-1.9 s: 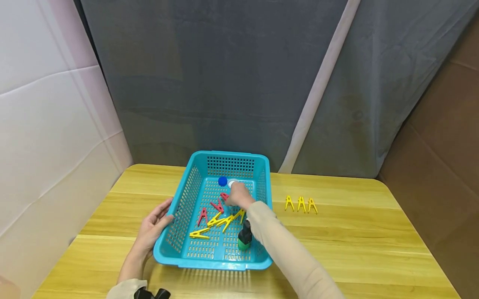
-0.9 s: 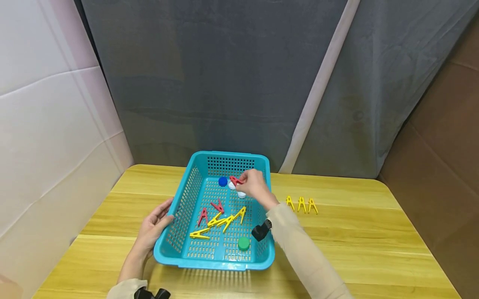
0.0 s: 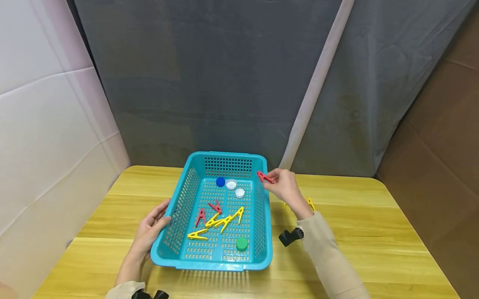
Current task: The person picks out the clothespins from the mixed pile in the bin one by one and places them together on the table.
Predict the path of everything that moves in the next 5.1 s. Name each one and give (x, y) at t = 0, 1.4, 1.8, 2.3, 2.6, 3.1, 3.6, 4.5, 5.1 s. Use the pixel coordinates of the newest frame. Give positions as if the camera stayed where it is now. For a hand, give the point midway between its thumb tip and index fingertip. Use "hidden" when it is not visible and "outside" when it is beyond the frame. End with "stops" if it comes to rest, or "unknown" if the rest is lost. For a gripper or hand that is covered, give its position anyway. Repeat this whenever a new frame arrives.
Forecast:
red clothespin: (264, 178) (322, 198) (322, 202) (322, 203) stops
right hand: (256, 181) (311, 200) (312, 205) (312, 208) (312, 207) (305, 191) (284, 179) (236, 174) unknown

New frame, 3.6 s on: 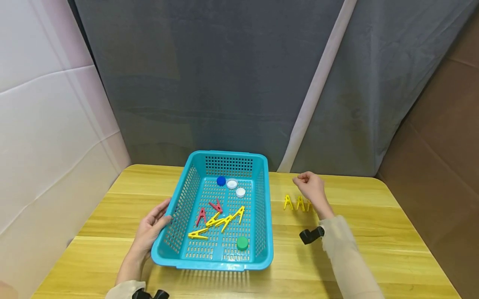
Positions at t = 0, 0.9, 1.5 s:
right hand: (285, 179) (237, 173) unknown

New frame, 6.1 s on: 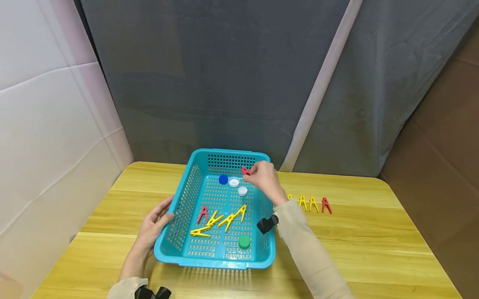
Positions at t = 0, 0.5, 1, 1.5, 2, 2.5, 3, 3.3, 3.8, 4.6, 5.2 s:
red clothespin: (246, 172) (271, 175) (288, 192) (293, 206) (292, 214) (291, 217) stops
right hand: (238, 179) (261, 181) (278, 197) (283, 211) (282, 220) (281, 223) (282, 208) (276, 192) (253, 178) (235, 187) (229, 197)

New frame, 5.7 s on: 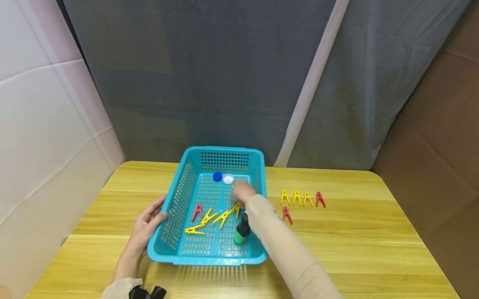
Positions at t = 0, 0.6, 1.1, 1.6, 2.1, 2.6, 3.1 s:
yellow clothespin: (236, 208) (234, 208) (222, 204) (221, 196) (220, 196) (216, 188) hidden
right hand: (225, 200) (222, 201) (213, 192) (212, 202) (214, 202) (212, 191) unknown

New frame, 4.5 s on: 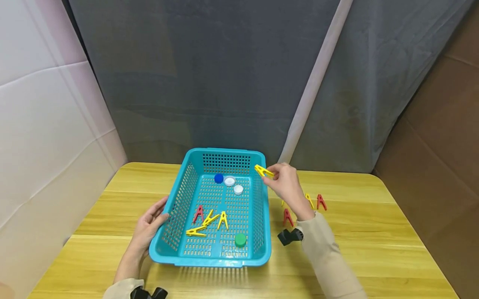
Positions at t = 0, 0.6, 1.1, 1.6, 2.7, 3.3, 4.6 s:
yellow clothespin: (263, 171) (296, 183) (306, 202) (305, 216) (299, 216) stops
right hand: (255, 175) (285, 186) (296, 206) (293, 218) (291, 214) (275, 189) (219, 183)

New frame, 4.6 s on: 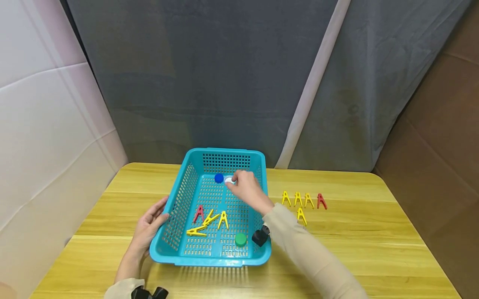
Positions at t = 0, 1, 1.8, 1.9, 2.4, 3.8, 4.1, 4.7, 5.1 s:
yellow clothespin: (223, 218) (223, 218) (219, 224) (220, 225) (217, 204) (229, 178) (240, 175) (269, 177) (291, 182)
right hand: (219, 183) (213, 213) (203, 219) (204, 219) (212, 209) (223, 184) (233, 178) (262, 181) (283, 186)

